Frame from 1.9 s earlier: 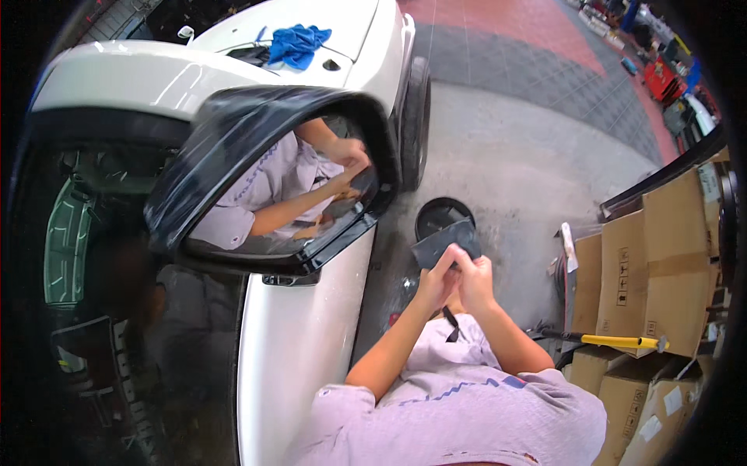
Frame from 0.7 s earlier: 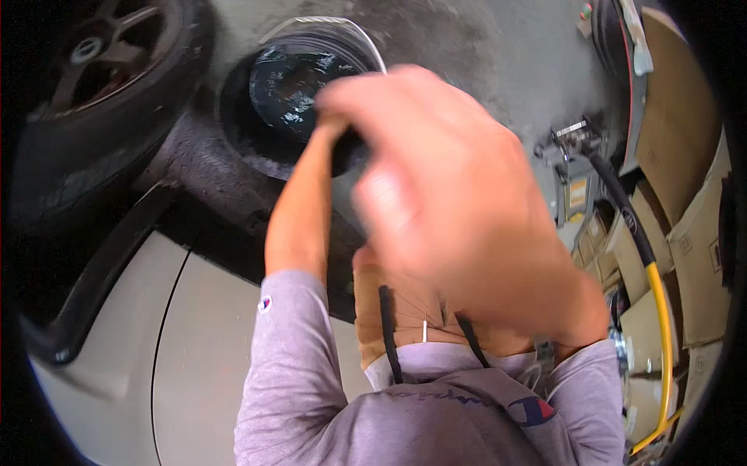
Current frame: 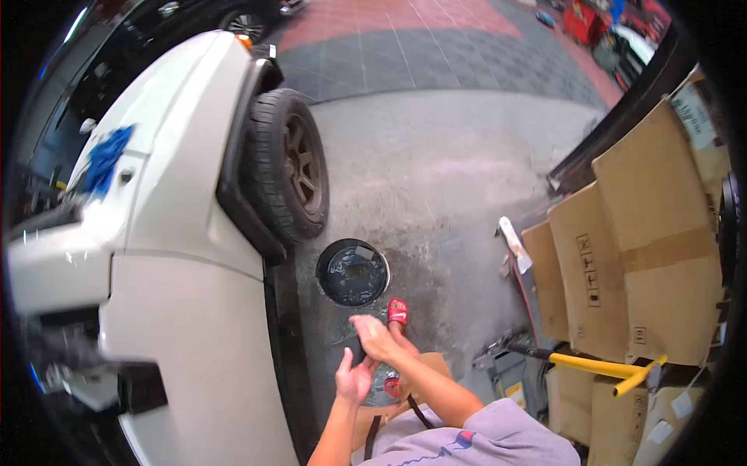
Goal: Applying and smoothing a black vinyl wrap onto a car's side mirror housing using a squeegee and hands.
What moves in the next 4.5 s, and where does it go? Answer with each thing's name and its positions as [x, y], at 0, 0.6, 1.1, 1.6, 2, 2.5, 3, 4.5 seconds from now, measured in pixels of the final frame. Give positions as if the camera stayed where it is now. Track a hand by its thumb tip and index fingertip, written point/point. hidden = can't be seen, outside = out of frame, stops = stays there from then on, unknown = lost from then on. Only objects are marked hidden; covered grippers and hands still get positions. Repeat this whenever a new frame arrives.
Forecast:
dark gray sandpaper sheet: [381, 384] [334, 424] [358, 395] [371, 350] [350, 364] [259, 398] [151, 418] [117, 404]
left hand: [346, 349]/[363, 337] [327, 433]/[330, 413] [343, 394]/[349, 375] [378, 362]/[380, 350] [355, 376]/[360, 360] [260, 399]/[246, 380] [155, 409]/[122, 405] [136, 406]/[82, 386]
right hand: [357, 324]/[352, 320] [338, 411]/[336, 403] [365, 386]/[360, 378] [387, 351]/[384, 343] [365, 359]/[366, 352] [282, 365]/[283, 359] unknown

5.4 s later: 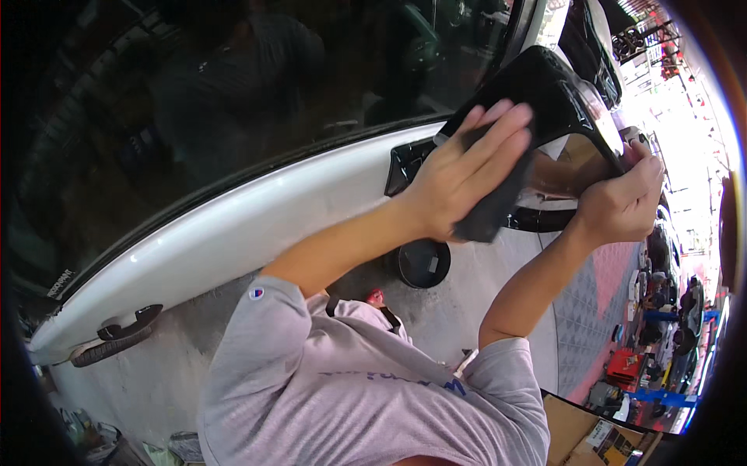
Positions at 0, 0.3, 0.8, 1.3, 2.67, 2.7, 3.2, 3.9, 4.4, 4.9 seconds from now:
dark gray sandpaper sheet: [495, 189] [496, 191] [478, 197] [518, 169] [494, 151] [506, 148] [462, 189] [502, 170] [479, 169] [484, 168]
left hand: [499, 215]/[522, 134] [504, 215]/[531, 141] [482, 219]/[492, 150] [518, 179]/[550, 112] [496, 170]/[527, 102] [502, 169]/[532, 89] [477, 206]/[486, 145] [498, 165]/[531, 97] [494, 182]/[522, 112] [493, 168]/[526, 125]
right hand: [655, 159]/[630, 141] [655, 160]/[632, 140] [650, 154]/[631, 137] [646, 155]/[628, 143] [623, 150]/[620, 145] [624, 151]/[620, 146] [629, 157]/[623, 145] [628, 155]/[622, 147] [627, 154]/[622, 149] [621, 152]/[620, 147]

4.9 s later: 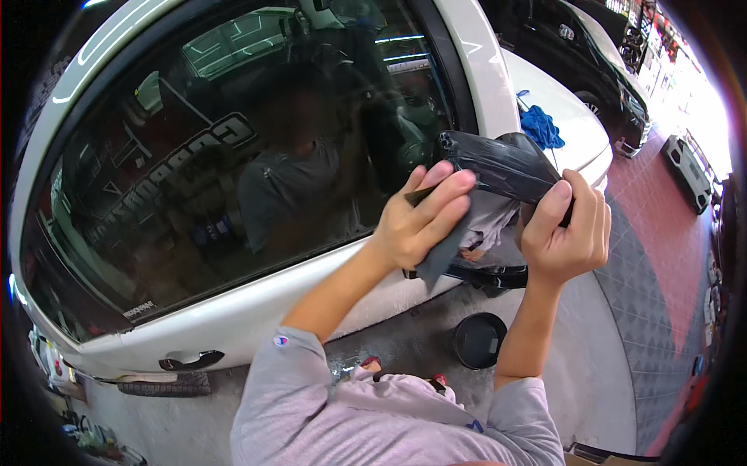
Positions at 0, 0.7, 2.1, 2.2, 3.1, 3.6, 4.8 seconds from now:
dark gray sandpaper sheet: [444, 239] [445, 265] [462, 292] [473, 269] [459, 291] [459, 286] [449, 290]
left hand: [458, 237]/[467, 194] [458, 274]/[448, 227] [473, 306]/[453, 252] [487, 291]/[455, 232] [463, 294]/[444, 262] [463, 291]/[443, 261] [454, 293]/[443, 254]
right hand: [565, 177]/[569, 172] [583, 182]/[580, 172] [651, 155]/[632, 149] [649, 150]/[635, 145] [635, 160]/[622, 156] [626, 158]/[614, 153] [627, 162]/[612, 156]

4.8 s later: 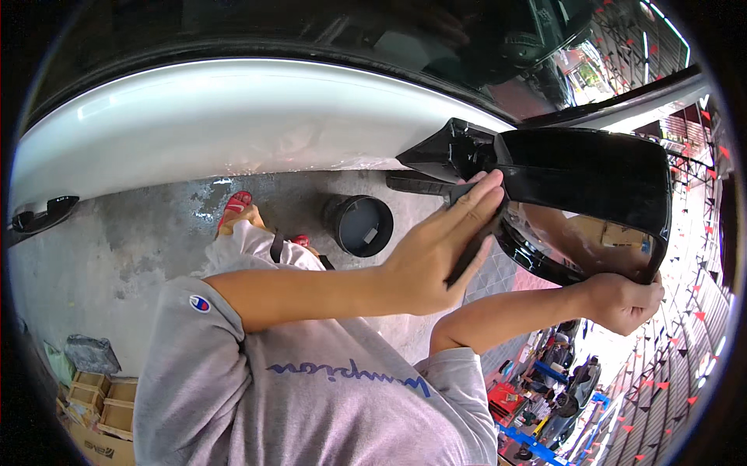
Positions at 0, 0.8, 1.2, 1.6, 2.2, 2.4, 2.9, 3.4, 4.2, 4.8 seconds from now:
dark gray sandpaper sheet: [476, 233] [467, 224] [496, 227] [491, 224] [544, 228] [549, 223] [545, 209] [600, 209] [551, 230] [548, 209]
left hand: [480, 241]/[494, 187] [464, 231]/[490, 179] [478, 236]/[522, 184] [473, 235]/[527, 195] [524, 254]/[586, 210] [533, 255]/[600, 189] [524, 241]/[596, 178] [572, 242]/[643, 181] [564, 296]/[586, 183] [550, 240]/[537, 172]
right hand: [664, 293]/[653, 265] [663, 297]/[655, 270] [659, 296]/[652, 270] [651, 293]/[645, 271] [646, 285]/[641, 264] [647, 281]/[643, 260] [648, 291]/[642, 267] [645, 305]/[641, 279] [656, 302]/[650, 275] [666, 292]/[659, 270]

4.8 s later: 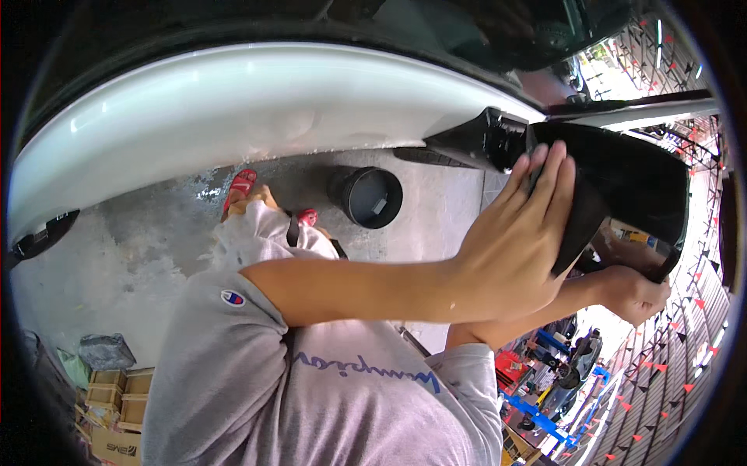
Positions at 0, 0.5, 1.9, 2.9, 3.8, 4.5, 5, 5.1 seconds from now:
dark gray sandpaper sheet: [574, 210] [588, 209] [588, 161] [559, 236] [576, 172] [576, 179] [627, 198] [578, 190]
left hand: [574, 239]/[566, 171] [596, 247]/[573, 181] [585, 198]/[566, 143] [562, 266]/[557, 193] [574, 213]/[553, 158] [584, 214]/[558, 155] [631, 227]/[620, 154] [590, 217]/[581, 145]

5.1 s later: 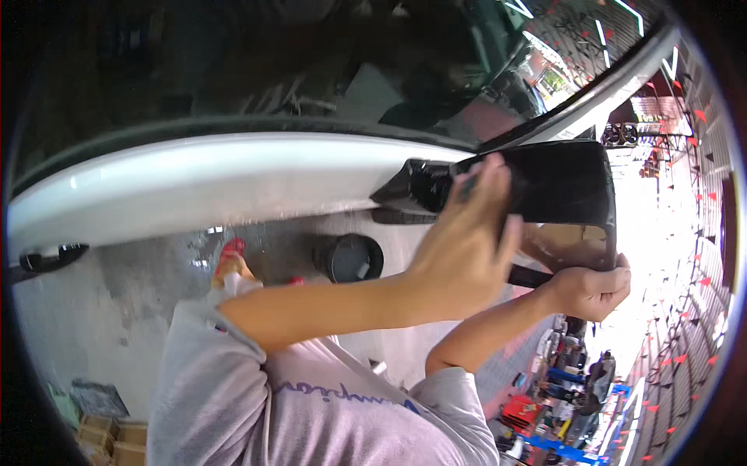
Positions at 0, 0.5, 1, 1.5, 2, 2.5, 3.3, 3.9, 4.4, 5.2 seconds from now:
dark gray sandpaper sheet: [496, 204] [506, 193] [468, 200] [530, 171] [537, 150] [543, 125] [478, 167] [526, 148] [545, 130] [475, 182]
left hand: [513, 224]/[493, 163] [510, 209]/[534, 149] [469, 216]/[520, 168] [536, 194]/[570, 130] [522, 154]/[584, 142] [550, 138]/[573, 122] [488, 180]/[531, 143] [544, 159]/[569, 156] [551, 164]/[567, 155] [490, 194]/[531, 165]
right hand: [631, 276]/[621, 254] [615, 263]/[609, 246] [608, 258]/[604, 244] [602, 256]/[602, 248] [597, 242]/[601, 241] [591, 235]/[596, 231] [594, 253]/[601, 246] [595, 255]/[602, 249] [590, 250]/[601, 243] [604, 265]/[606, 249]

